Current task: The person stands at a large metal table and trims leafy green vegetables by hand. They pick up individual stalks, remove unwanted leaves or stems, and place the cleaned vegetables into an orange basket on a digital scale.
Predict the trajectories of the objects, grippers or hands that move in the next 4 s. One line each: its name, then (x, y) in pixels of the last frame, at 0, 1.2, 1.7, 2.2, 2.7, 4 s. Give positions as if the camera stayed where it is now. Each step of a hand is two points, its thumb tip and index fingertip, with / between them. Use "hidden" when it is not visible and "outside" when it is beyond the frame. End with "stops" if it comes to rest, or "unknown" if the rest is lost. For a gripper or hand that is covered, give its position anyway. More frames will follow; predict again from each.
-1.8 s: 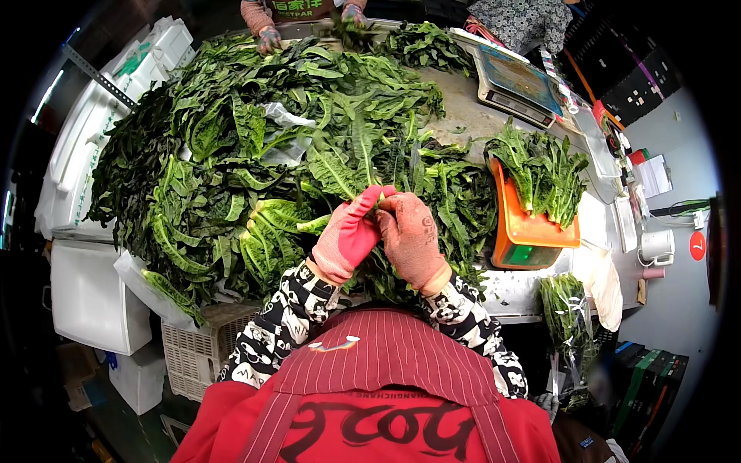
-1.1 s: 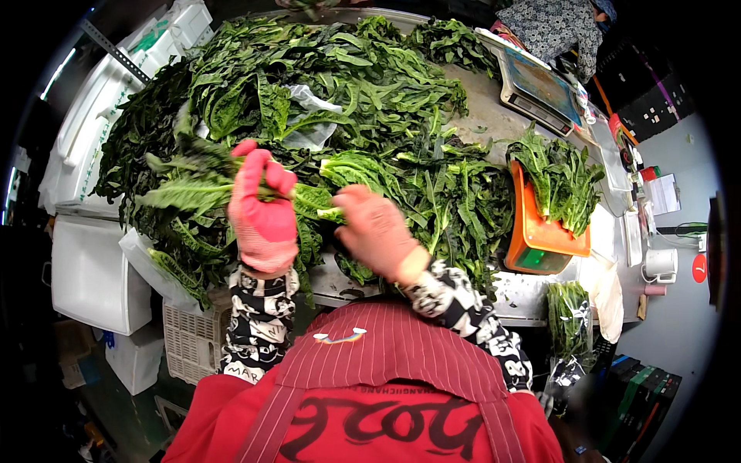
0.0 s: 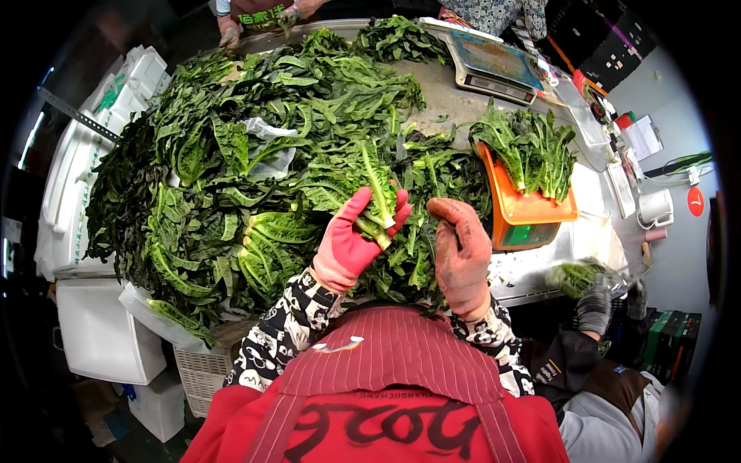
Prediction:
leafy lettuce stalks: (361, 194) (508, 139) (551, 156) (568, 168) hidden hidden
pair of lettuce stalks: hidden hidden hidden hidden (366, 168) (522, 127)
left hand: (363, 193)/(384, 184) (397, 189)/(417, 177) (375, 204)/(393, 201) (315, 199)/(332, 228) (290, 211)/(322, 213) (339, 192)/(356, 181)
right hand: (447, 226)/(438, 203) (468, 191)/(521, 148) (533, 177)/(554, 155) (317, 197)/(313, 163) (382, 188)/(375, 135) (533, 178)/(538, 158)

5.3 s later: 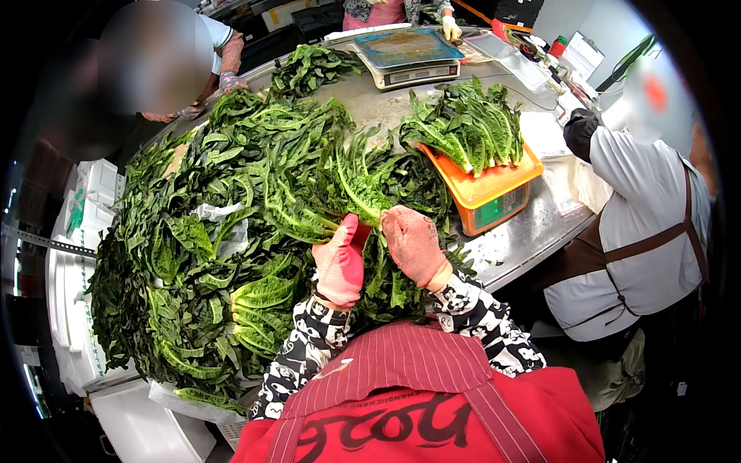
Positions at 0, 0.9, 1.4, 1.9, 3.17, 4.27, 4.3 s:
long-leaved lettuce stalk: (295, 214) (291, 202) (304, 202) (340, 208) (347, 254) (304, 286) (305, 285)
pale-ribbed lettuce stalk: (361, 188) (380, 183) (554, 105) (504, 120) (500, 133) hidden hidden
handful of loose dark leaves: hidden hidden hidden hidden (404, 224) (419, 166) (426, 174)
left hand: (354, 228)/(345, 212) (346, 219)/(333, 201) (351, 223)/(342, 206) (384, 225)/(371, 210) (387, 283)/(371, 251) (348, 306)/(340, 296) (349, 305)/(341, 295)
right hand: (383, 217)/(390, 222) (362, 241)/(381, 187) (533, 120)/(543, 111) (504, 135)/(507, 128) (361, 280)/(352, 263) (423, 191)/(420, 168) (432, 198)/(428, 178)

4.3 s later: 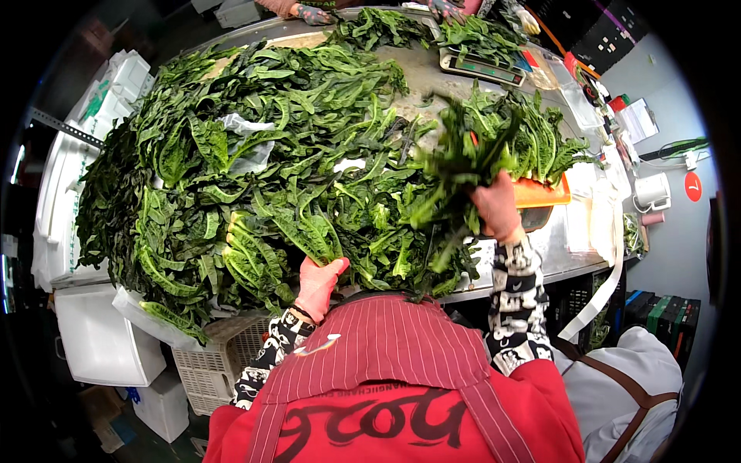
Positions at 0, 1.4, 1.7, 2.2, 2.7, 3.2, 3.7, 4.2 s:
long-leaved lettuce stalk: (307, 229) (224, 226) (164, 248) (127, 264) (155, 236) (148, 192) (286, 182) (286, 165)
handful of loose dark leaves: (465, 160) (387, 163) (382, 183) hidden hidden hidden hidden hidden
bunch of pale-stemmed lettuce: (255, 257) (255, 257) (255, 257) (255, 257) (259, 257) (265, 207) (363, 140) (363, 140)
left hand: (345, 262)/(339, 250) (284, 282)/(274, 228) (197, 269)/(194, 228) (154, 270)/(155, 234) (175, 253)/(189, 218) (155, 211)/(181, 164) (312, 199)/(327, 182) (335, 209)/(331, 165)
right hand: (463, 184)/(465, 164) (386, 209)/(403, 161) (384, 245)/(379, 205) (298, 245)/(293, 198) (265, 276)/(264, 240) (273, 198)/(285, 156) (390, 220)/(391, 213) (410, 193)/(435, 193)

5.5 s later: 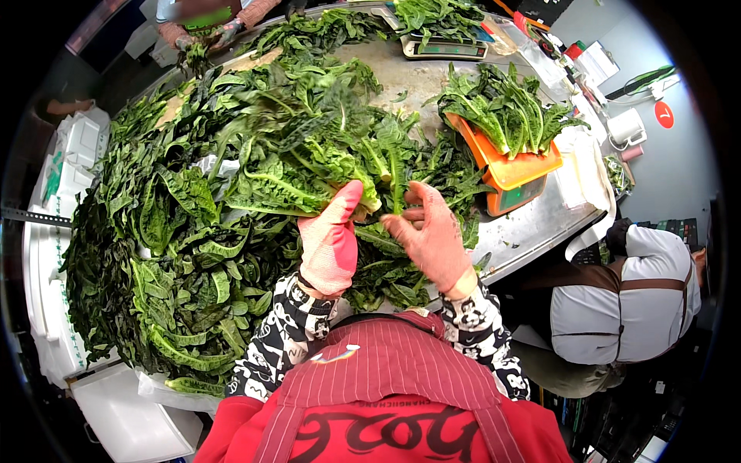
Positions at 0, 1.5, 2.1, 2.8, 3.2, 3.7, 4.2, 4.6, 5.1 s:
long-leaved lettuce stalk: (284, 191) (295, 180) (363, 144) (502, 96) hidden hidden hidden hidden hidden
bundle of short lettuce heads: hidden hidden hidden hidden (520, 89) (544, 36) (303, 202) (243, 237) (265, 233)
slender lettuce stalk: hidden hidden hidden (393, 151) (393, 151) (393, 151) (393, 151) (393, 151) (378, 146)
left hand: (356, 194)/(351, 179) (364, 215)/(352, 188) (420, 230)/(402, 184) (401, 239)/(397, 205) (387, 232)/(380, 203) (369, 220)/(355, 180) (305, 231)/(321, 192) (230, 231)/(238, 185) (243, 236)/(265, 185)
right hand: (389, 218)/(410, 187) (394, 199)/(389, 212) (375, 220)/(444, 151) (491, 99)/(517, 89) (515, 106)/(535, 95) (548, 62)/(571, 53) (321, 274)/(325, 212) (406, 218)/(402, 205) (386, 177)/(393, 178)

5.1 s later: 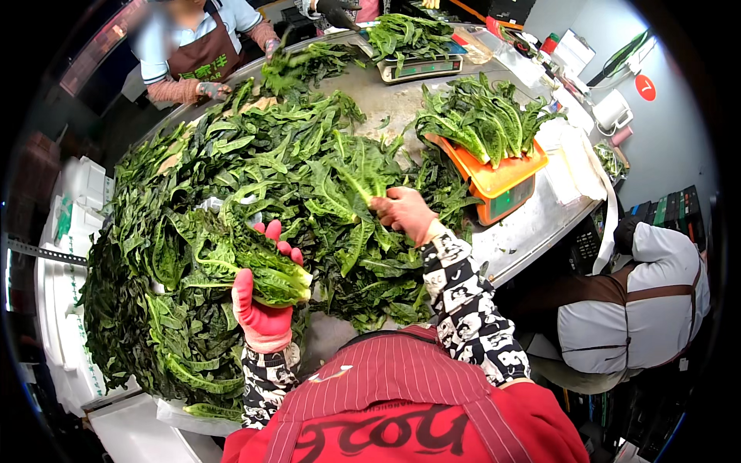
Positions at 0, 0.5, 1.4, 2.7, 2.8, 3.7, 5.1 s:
bundle of short lettuce heads: (261, 266) (297, 266) (225, 279) (290, 242) (287, 242) (265, 259) (267, 255)
slender lettuce stalk: (361, 176) (453, 141) hidden hidden hidden hidden hidden
left hand: (240, 270)/(258, 225) (260, 265)/(305, 221) (202, 313)/(209, 236) (291, 266)/(312, 244) (283, 260)/(308, 234) (271, 288)/(274, 240) (245, 272)/(282, 217)
right hand: (372, 204)/(380, 204) (445, 186)/(456, 176) (351, 277)/(357, 273) (346, 289)/(330, 286) (339, 292)/(319, 290) (348, 233)/(343, 242) (367, 189)/(370, 194)

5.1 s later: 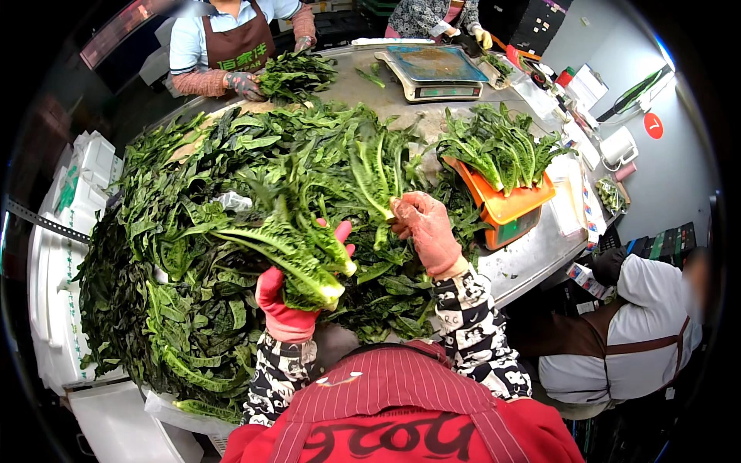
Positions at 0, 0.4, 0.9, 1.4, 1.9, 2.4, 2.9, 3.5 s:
bundle of short lettuce heads: (295, 255) (321, 252) (306, 248) (316, 260) (280, 235) (250, 227) (292, 242) (360, 278)
curved lettuce stalk: (376, 174) (357, 198) (348, 196) (366, 182) (316, 185) hidden hidden hidden
left hand: (272, 268)/(314, 219) (294, 261)/(324, 226) (268, 253)/(297, 221) (284, 280)/(324, 230) (259, 257)/(282, 225) (213, 270)/(236, 219) (249, 280)/(270, 245) (346, 293)/(374, 268)
right hand: (394, 203)/(394, 207) (367, 251)/(378, 246) (390, 232)/(387, 242) (389, 222)/(390, 235) (341, 245)/(350, 228) (382, 297)/(391, 238) (384, 270)/(366, 252) (419, 266)/(410, 233)

